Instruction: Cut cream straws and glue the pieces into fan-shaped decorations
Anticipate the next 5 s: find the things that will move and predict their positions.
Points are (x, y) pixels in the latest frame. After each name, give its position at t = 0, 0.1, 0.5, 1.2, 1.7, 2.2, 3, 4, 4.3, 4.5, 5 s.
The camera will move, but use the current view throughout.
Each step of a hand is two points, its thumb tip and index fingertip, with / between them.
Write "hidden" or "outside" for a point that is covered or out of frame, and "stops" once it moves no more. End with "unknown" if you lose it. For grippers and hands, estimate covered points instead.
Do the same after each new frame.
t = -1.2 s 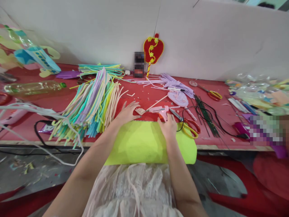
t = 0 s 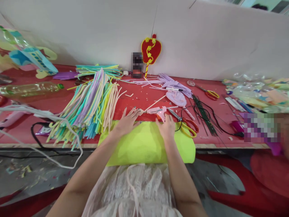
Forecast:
left hand: (140, 122)/(143, 112) (140, 122)/(143, 112) (140, 122)/(143, 113) (140, 122)/(143, 114) (138, 119)/(141, 111) (137, 119)/(141, 112) (137, 119)/(141, 112) (132, 114)/(134, 110) (131, 115)/(135, 112) (131, 115)/(135, 112) (132, 113)/(136, 111)

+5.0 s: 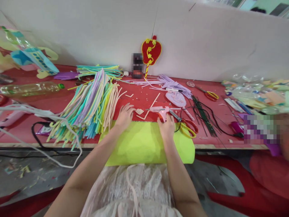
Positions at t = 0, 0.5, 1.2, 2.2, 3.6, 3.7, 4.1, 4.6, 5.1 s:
pink hot glue gun: (162, 112) (163, 111) (162, 111) (152, 111) (153, 112) (153, 112) (155, 112) (156, 112) (160, 110)
right hand: (160, 118)/(165, 114) (160, 118)/(166, 113) (159, 118)/(166, 113) (153, 119)/(156, 112) (154, 119)/(157, 112) (154, 119)/(157, 113) (155, 119)/(158, 113) (156, 118)/(159, 113) (157, 116)/(163, 112)

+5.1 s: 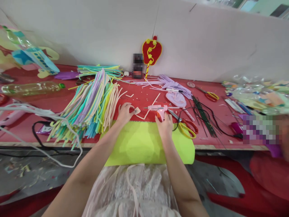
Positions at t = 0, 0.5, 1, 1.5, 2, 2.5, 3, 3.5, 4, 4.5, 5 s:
pink hot glue gun: (160, 110) (177, 107) (176, 110) stops
left hand: (135, 111)/(134, 109) (135, 111)/(135, 110) (134, 110)/(135, 109) (135, 110)/(137, 109) (134, 108)/(135, 108) (139, 117)/(137, 110) (140, 118)/(139, 110) (141, 117)/(140, 110) (140, 116)/(140, 111) (135, 110)/(136, 109) (137, 116)/(137, 111)
right hand: (157, 117)/(163, 112) (172, 108)/(180, 109) (165, 107)/(164, 106) (147, 115)/(145, 114) (147, 115)/(144, 116) (146, 115)/(141, 115) (147, 113)/(143, 111) (149, 113)/(145, 111) (147, 114)/(145, 111) (145, 115)/(141, 114) (144, 116)/(143, 112)

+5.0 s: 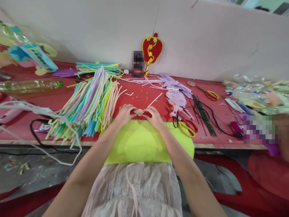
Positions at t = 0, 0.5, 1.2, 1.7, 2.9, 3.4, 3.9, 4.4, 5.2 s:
left hand: (137, 114)/(137, 110) (136, 114)/(136, 111) (136, 115)/(137, 112) (136, 115)/(137, 112) (134, 110)/(135, 110) (134, 110)/(135, 111) (136, 112)/(135, 112) (141, 119)/(143, 110) (141, 119)/(142, 109)
right hand: (144, 115)/(143, 111) (143, 116)/(142, 112) (142, 116)/(139, 114) (143, 115)/(139, 114) (143, 115)/(139, 114) (143, 115)/(139, 114) (143, 115)/(139, 114) (152, 113)/(148, 110) (148, 116)/(144, 110)

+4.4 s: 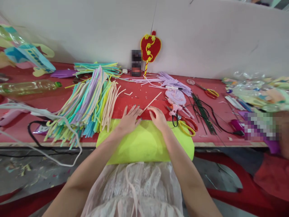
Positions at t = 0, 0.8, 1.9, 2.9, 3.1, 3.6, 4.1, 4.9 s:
long bent cream pipe cleaner: (149, 104) (150, 104) (149, 103) (150, 104) (149, 104) (149, 103) (150, 102) (157, 96)
left hand: (140, 118)/(142, 110) (140, 119)/(140, 108) (132, 109)/(133, 105) (131, 103)/(132, 103) (136, 107)/(134, 107) (136, 108)/(135, 108) (136, 106)/(136, 105) (135, 103)/(137, 102)
right hand: (151, 112)/(147, 109) (147, 115)/(143, 109) (150, 110)/(148, 108) (149, 106)/(150, 108) (148, 106)/(149, 107) (152, 104)/(150, 109) (146, 107)/(146, 110) (146, 107)/(145, 108)

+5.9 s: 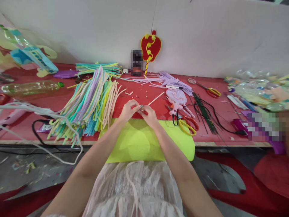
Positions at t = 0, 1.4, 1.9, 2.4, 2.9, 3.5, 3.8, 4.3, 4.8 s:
left hand: (140, 106)/(138, 109) (135, 105)/(138, 105) (140, 113)/(139, 105) (140, 113)/(139, 107) (137, 109)/(138, 105) (133, 108)/(135, 108) (133, 107)/(134, 107) (136, 107)/(138, 106) (137, 106)/(138, 106)
right hand: (139, 111)/(138, 112) (148, 105)/(148, 106) (146, 109)/(143, 107) (146, 109)/(143, 108) (145, 108)/(142, 107) (140, 110)/(138, 109) (142, 109)/(139, 108) (146, 107)/(144, 108) (174, 103)/(176, 107)

